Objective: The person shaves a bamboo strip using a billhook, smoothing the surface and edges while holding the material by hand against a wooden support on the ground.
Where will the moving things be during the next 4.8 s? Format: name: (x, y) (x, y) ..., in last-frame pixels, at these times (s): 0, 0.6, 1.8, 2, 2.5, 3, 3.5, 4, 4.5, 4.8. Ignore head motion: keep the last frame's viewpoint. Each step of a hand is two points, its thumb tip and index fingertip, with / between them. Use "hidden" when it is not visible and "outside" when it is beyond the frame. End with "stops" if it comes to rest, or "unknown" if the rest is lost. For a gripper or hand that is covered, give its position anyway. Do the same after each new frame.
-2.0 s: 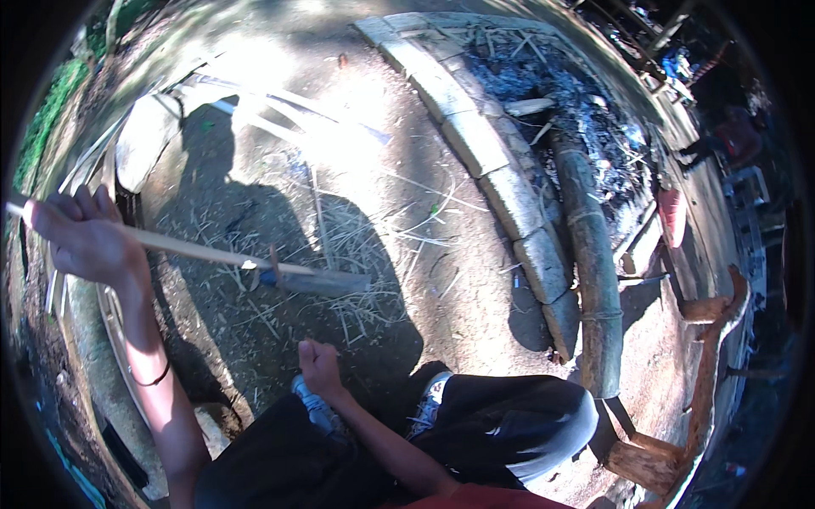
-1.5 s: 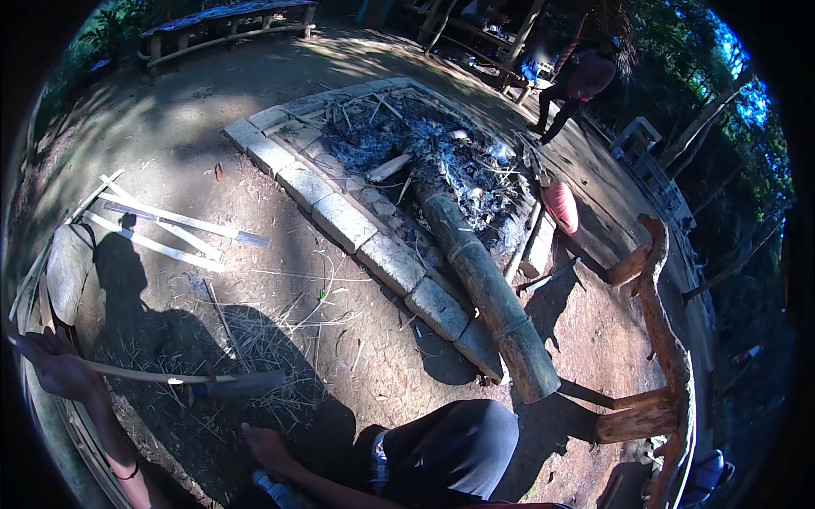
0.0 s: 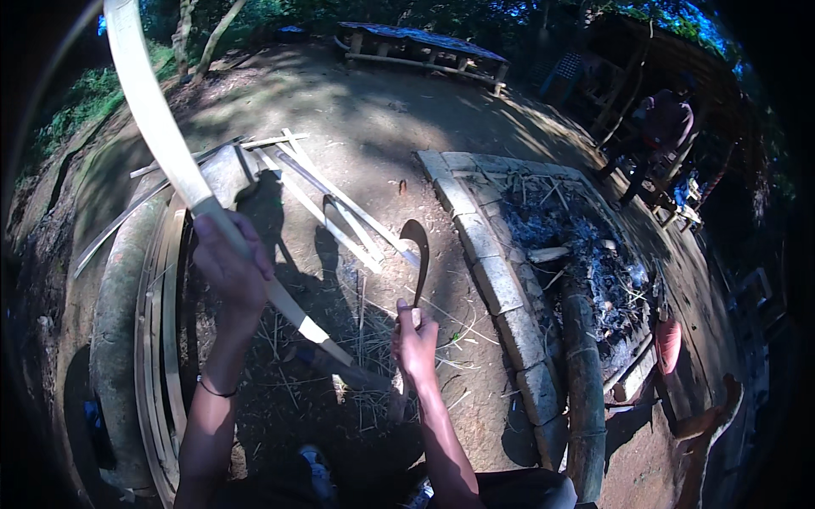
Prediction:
long pale bamboo strip: (236, 242) (239, 234) (243, 234) (238, 230) (243, 208) (327, 186) (336, 142) (271, 148) (275, 141) (283, 116)
curved billhook with wooden handle: (415, 305) (315, 368) (346, 377) (354, 360) (388, 350) (388, 289) (381, 271) (489, 250) (520, 164) (548, 59)
left hand: (191, 219)/(243, 231) (204, 220)/(259, 245) (233, 243)/(280, 261) (227, 238)/(278, 260) (226, 225)/(282, 259) (294, 187)/(312, 213) (348, 32)/(359, 51) (274, 69)/(292, 109) (295, 97)/(301, 130) (313, 107)/(313, 137)
right hand: (399, 304)/(397, 325) (297, 374)/(305, 393) (329, 391)/(330, 408) (334, 377)/(337, 398) (359, 368)/(361, 382) (341, 309)/(349, 299) (350, 292)/(358, 286) (477, 241)/(488, 259) (533, 143)/(525, 153) (563, 70)/(557, 70)

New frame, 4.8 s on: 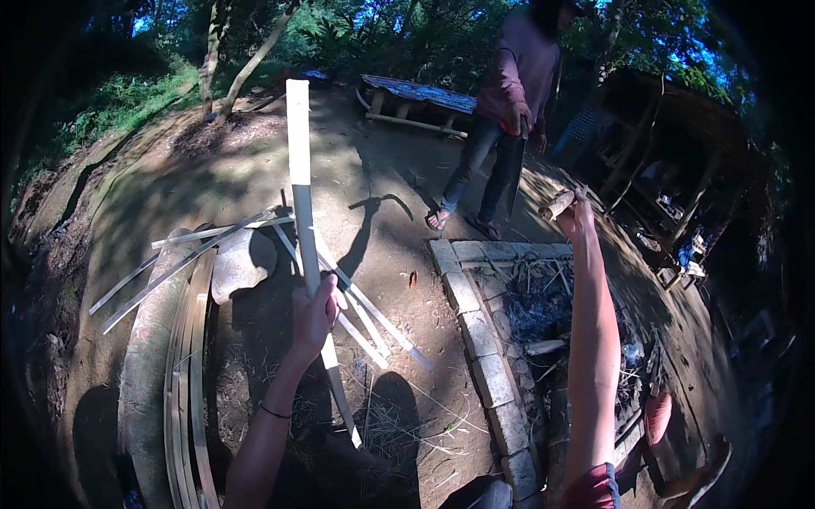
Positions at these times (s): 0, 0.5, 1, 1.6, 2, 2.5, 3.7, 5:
long pale bamboo strip: (313, 282) (432, 250) (448, 227) (451, 240) (374, 253) (358, 279) (344, 351) (341, 420)
curved billhook with wooden handle: (570, 196) (554, 173) (526, 169) (524, 200) (506, 289) (501, 376) stops
straight machete with wooden handle: (520, 159) (520, 159) (520, 159) (482, 182) (418, 230) (426, 261) (472, 385) (381, 460)
left hand: (341, 276)/(342, 307) (449, 197)/(456, 209) (469, 169)/(464, 181) (477, 197)/(465, 211) (398, 239)/(396, 246) (377, 276)/(379, 277) (385, 344)/(384, 304) (306, 369)/(330, 371)
right hand: (584, 191)/(578, 192) (530, 164)/(546, 177) (501, 172)/(519, 170) (485, 205)/(504, 204) (496, 290)/(496, 301) (492, 383)/(500, 384) (530, 351)/(530, 345) (367, 480)/(360, 470)

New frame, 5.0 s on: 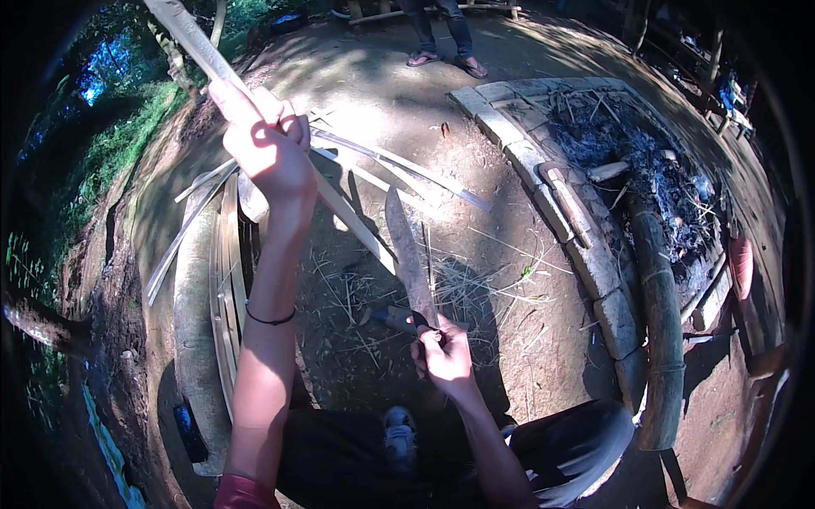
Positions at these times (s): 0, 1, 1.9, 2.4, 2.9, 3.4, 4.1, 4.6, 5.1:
long pale bamboo strip: (312, 181) (318, 202) (329, 202) (327, 201) (268, 150) (309, 189) (299, 135) (315, 138) (290, 156)
straight machete with wooden handle: (414, 274) (394, 284) (414, 292) (425, 297) (414, 283) (413, 292) (399, 291) (402, 298) (391, 300)
left hand: (227, 89)/(280, 117) (188, 110)/(255, 118) (204, 99)/(245, 103) (203, 104)/(257, 132) (223, 107)/(272, 142) (233, 112)/(275, 144) (271, 101)/(301, 143) (283, 92)/(320, 133) (265, 95)/(304, 143)
right hand: (422, 332)/(412, 320) (397, 335)/(400, 333) (398, 336)/(402, 338) (407, 338)/(409, 337) (414, 327)/(414, 332) (413, 335)/(414, 341) (405, 325)/(408, 324) (409, 324)/(413, 324) (408, 328)/(410, 334)

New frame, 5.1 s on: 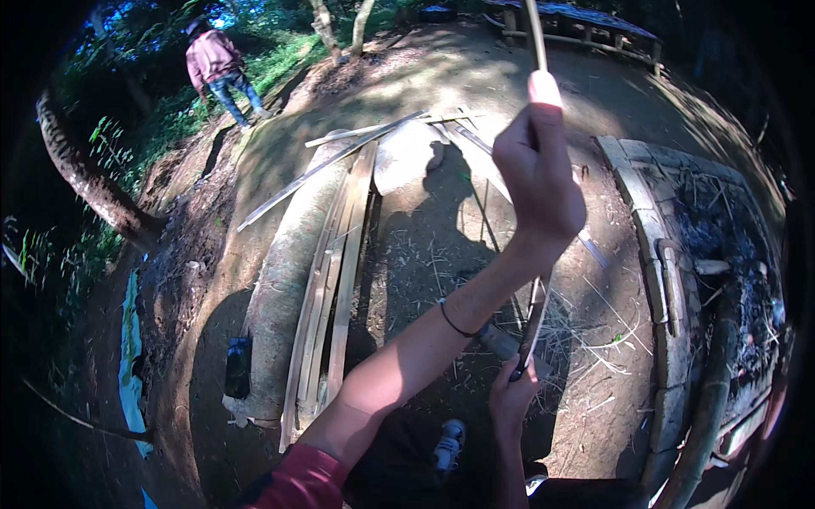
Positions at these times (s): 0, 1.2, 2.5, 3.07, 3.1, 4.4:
long pale bamboo strip: (550, 172) (544, 202) (546, 206) (528, 204) (527, 201) (546, 223)
straight machete with wooden handle: (532, 328) (540, 326) (531, 302) (529, 314) (530, 314) (535, 325)
left hand: (551, 103)/(561, 164) (493, 80)/(522, 138) (492, 93)/(528, 154) (472, 91)/(508, 147) (468, 90)/(505, 146) (507, 94)/(523, 121)
right hand: (528, 358)/(525, 363) (521, 369)/(519, 370) (506, 358)/(509, 357) (506, 360)/(511, 358) (507, 359)/(512, 357) (514, 368)/(519, 364)

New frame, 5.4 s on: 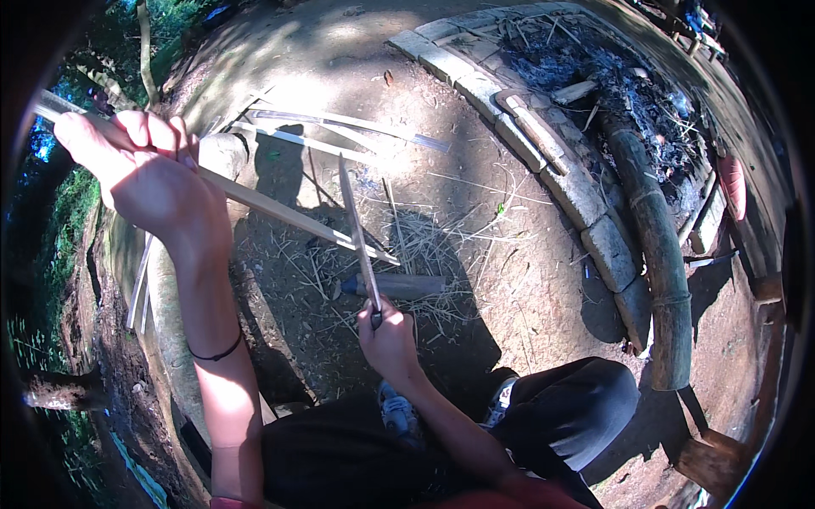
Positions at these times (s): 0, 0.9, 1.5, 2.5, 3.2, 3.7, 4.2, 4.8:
long pale bamboo strip: (214, 181) (202, 159) (191, 132) (313, 3) (359, 58) (252, 197) (140, 259) (196, 246)
straight machete with wooden handle: (364, 255) (371, 250) (396, 255) hidden hidden (583, 176) (508, 259) (456, 256)
left hand: (66, 133)/(130, 151) (82, 125)/(167, 82) (129, 93)/(201, 100) outside (259, 278)/(298, 219) (115, 209)/(127, 243) (102, 214)/(116, 260) (146, 202)/(162, 241)
right hand: (364, 309)/(368, 306) (370, 304)/(373, 307) (397, 302)/(403, 312) unknown

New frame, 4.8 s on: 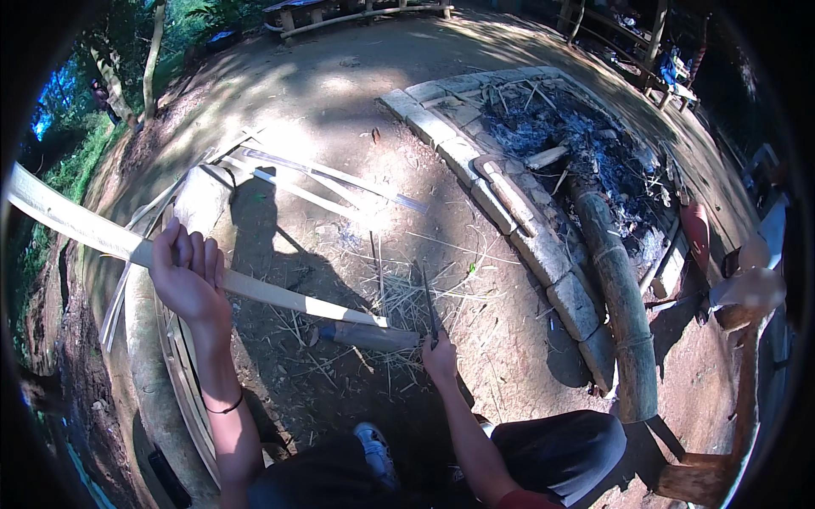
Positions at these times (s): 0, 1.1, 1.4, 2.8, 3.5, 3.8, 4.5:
long pale bamboo strip: (210, 276) (202, 305) (199, 302) (208, 296) (196, 306) (208, 309) (259, 298)
straight machete with wooden handle: (430, 312) (333, 333) (367, 340) (376, 336) (358, 335) (357, 339) (349, 342)
left hand: (166, 221)/(177, 264) (107, 240)/(141, 259) (108, 245)/(134, 240) (119, 238)/(144, 235) (95, 233)/(116, 217) (86, 250)/(133, 242) (231, 255)/(249, 294)
right hand: (429, 335)/(435, 336) (349, 385)/(350, 374) (374, 382)/(376, 378) (377, 373)/(381, 372) (363, 377)/(365, 378) (364, 383)/(366, 385) (365, 391)/(368, 389)

